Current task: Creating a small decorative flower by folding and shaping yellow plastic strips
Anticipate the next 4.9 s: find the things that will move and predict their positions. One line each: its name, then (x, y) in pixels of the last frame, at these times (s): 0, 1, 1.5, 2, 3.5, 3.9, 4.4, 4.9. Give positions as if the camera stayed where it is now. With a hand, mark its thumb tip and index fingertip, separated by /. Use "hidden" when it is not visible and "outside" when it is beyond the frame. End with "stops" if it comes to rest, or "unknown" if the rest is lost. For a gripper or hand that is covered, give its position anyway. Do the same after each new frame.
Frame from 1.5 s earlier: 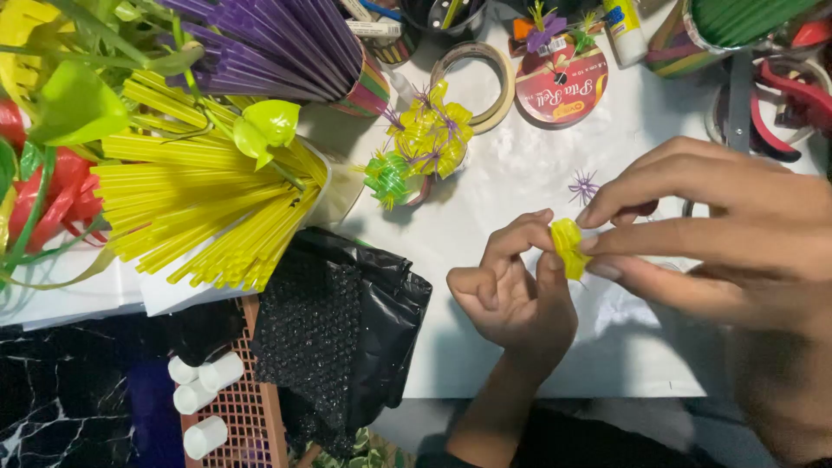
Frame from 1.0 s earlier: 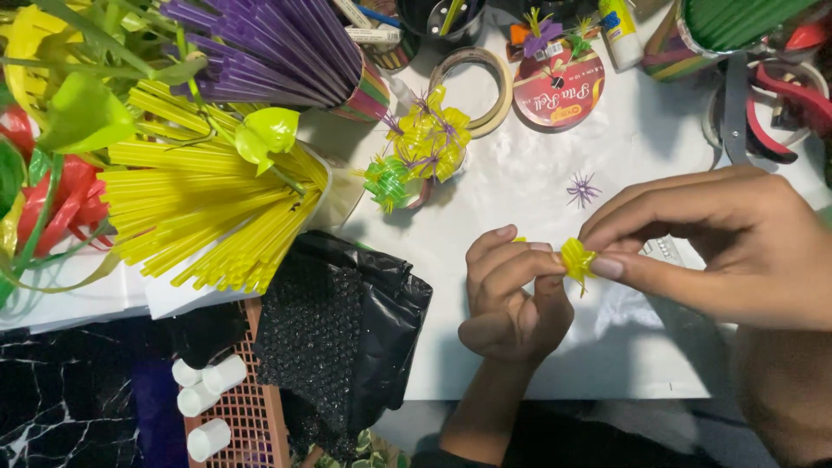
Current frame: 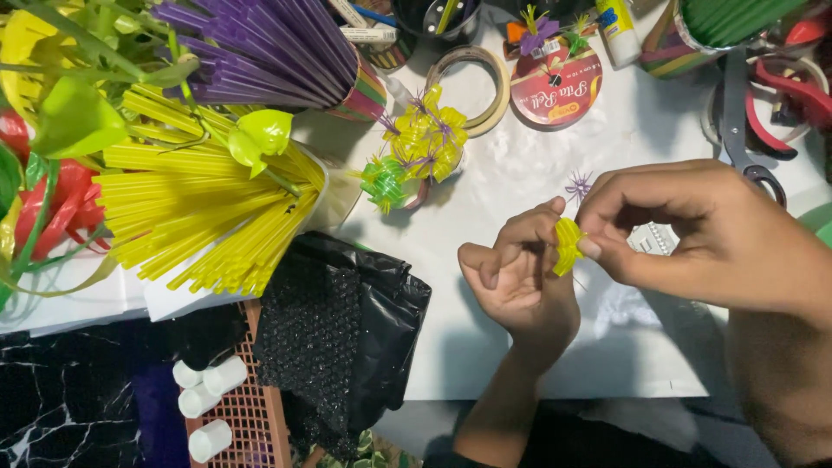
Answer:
small yellow plastic flower: (566, 244) (577, 245) (570, 233) (553, 236) (542, 259) (493, 233) (490, 227) (501, 232)
left hand: (559, 245)/(504, 273) (553, 250)/(507, 275) (552, 233)/(503, 225) (546, 235)/(509, 208) (537, 243)/(491, 231) (483, 230)/(444, 219) (480, 225)/(439, 212) (489, 231)/(451, 218)
right hand: (586, 244)/(594, 250) (592, 255)/(596, 250) (589, 232)/(555, 189) (565, 236)/(548, 227) (558, 254)/(548, 218) (537, 236)/(529, 223) (525, 238)/(531, 235) (540, 233)/(530, 231)

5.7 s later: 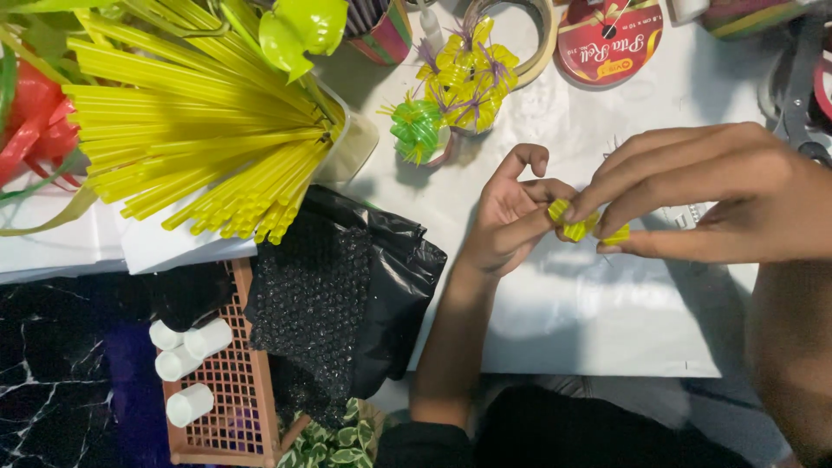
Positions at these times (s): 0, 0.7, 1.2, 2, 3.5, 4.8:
small yellow plastic flower: (572, 221) (558, 172) (562, 163) (556, 164) (578, 195) (651, 234)
yellow plastic petal piece: (615, 235) (598, 175) (601, 169) (588, 179) (647, 180) hidden
left hand: (560, 212)/(540, 177) (551, 185)/(539, 175) (558, 187)/(551, 173) (545, 175)/(544, 165) (563, 195)/(565, 195) (625, 239)/(629, 236)
right hand: (619, 253)/(599, 237) (571, 192)/(587, 174) (573, 186)/(592, 166) (578, 192)/(573, 173) (619, 199)/(624, 173) (680, 268)/(671, 248)

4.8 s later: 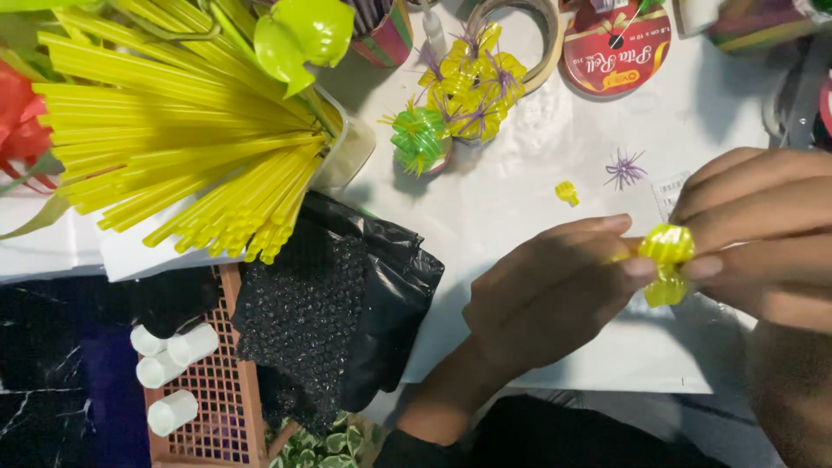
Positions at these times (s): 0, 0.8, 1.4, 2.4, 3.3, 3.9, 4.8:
small yellow plastic flower: (666, 264) (692, 257) (687, 254) (684, 229) (697, 222) (700, 218) (658, 202)
left hand: (639, 267)/(646, 268) (654, 297)/(664, 272) (670, 271)/(683, 263) (658, 251)/(675, 233) (671, 244)/(699, 222) (670, 278)/(688, 255) (632, 223)/(644, 206)
right hand: (694, 299)/(685, 278) (708, 264)/(754, 231) (696, 259)/(775, 204) (700, 224)/(806, 183) (687, 199)/(821, 181) (698, 233)/(806, 191) (655, 212)/(726, 183)

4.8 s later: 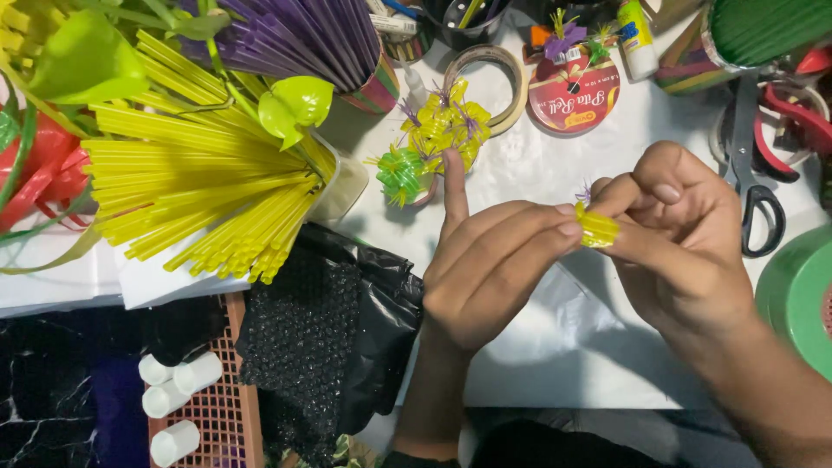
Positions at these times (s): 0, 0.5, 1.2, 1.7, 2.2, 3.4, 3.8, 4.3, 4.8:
small yellow plastic flower: (595, 226) (586, 229) (622, 278) (584, 274) (512, 222) (573, 299) (571, 306) (582, 306) (599, 329)
yellow plastic petal piece: (535, 218) (535, 218) (535, 218) (535, 218) hidden (656, 317) (659, 329) hidden hidden
left hand: (568, 244)/(573, 229) (553, 238)/(568, 224) (588, 282)/(588, 263) (556, 277)/(559, 266) (498, 233)/(501, 217) (562, 309)/(555, 299) (556, 311)/(548, 293) (580, 320)/(575, 318) (581, 338)/(574, 327)
right hand: (600, 235)/(658, 209) (588, 230)/(657, 211) (657, 278)/(729, 235) (601, 261)/(597, 252) (539, 257)/(543, 200) (677, 363)/(651, 304) (681, 381)/(660, 316) (652, 362)/(634, 352) (670, 367)/(630, 356)

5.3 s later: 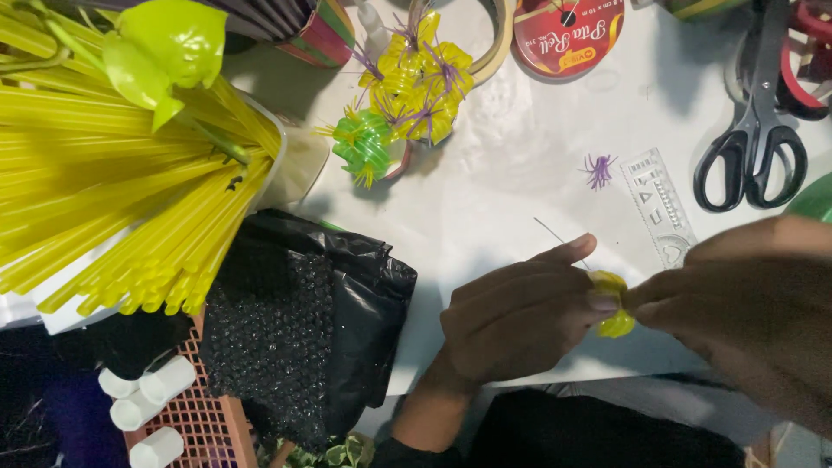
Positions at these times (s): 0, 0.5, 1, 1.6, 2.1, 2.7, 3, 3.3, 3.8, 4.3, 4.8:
small yellow plastic flower: (611, 303) (610, 288) (617, 272) (610, 267) (604, 265) (598, 266) (594, 256) (591, 253) (592, 255) (583, 238) (591, 242)
yellow plastic petal piece: hidden hidden (675, 282) (657, 256) (652, 276) (644, 279) hidden hidden hidden hidden hidden
left hand: (603, 311)/(602, 303) (601, 294)/(607, 287) (595, 281)/(609, 271) (586, 278)/(599, 260) (579, 273)/(589, 252) (573, 268)/(584, 256) (572, 266)/(579, 246) (573, 265)/(577, 245) (578, 267)/(570, 245) (573, 249)/(563, 236) (579, 256)/(547, 207)

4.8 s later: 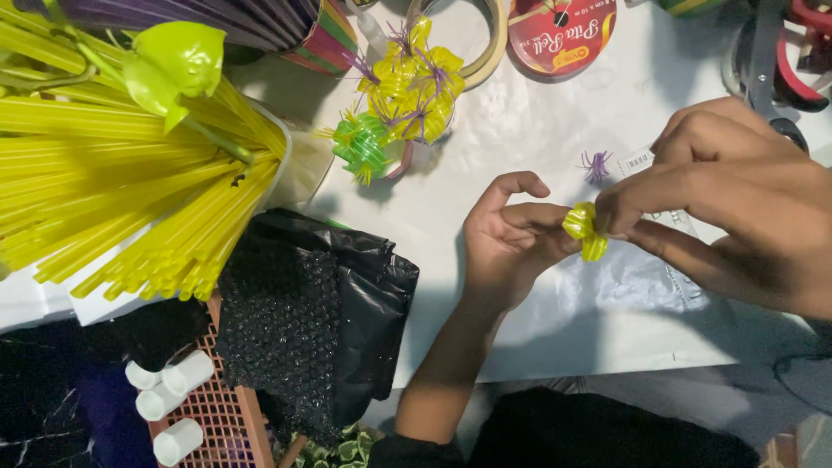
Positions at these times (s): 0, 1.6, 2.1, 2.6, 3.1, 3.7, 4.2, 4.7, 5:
small yellow plastic flower: (585, 229) (601, 307) (604, 309) (603, 290) (598, 259) (586, 266) (591, 282) (588, 262) (600, 250)
yellow plastic petal piece: hidden hidden hidden (643, 316) (641, 313) (639, 310) (637, 306) (625, 291) (629, 276)
left hand: (575, 244)/(545, 198) (583, 302)/(566, 255) (582, 306)/(573, 256) (596, 291)/(578, 244) (583, 268)/(562, 228) (579, 269)/(552, 227) (589, 277)/(566, 234) (576, 266)/(564, 219) (581, 259)/(563, 210)

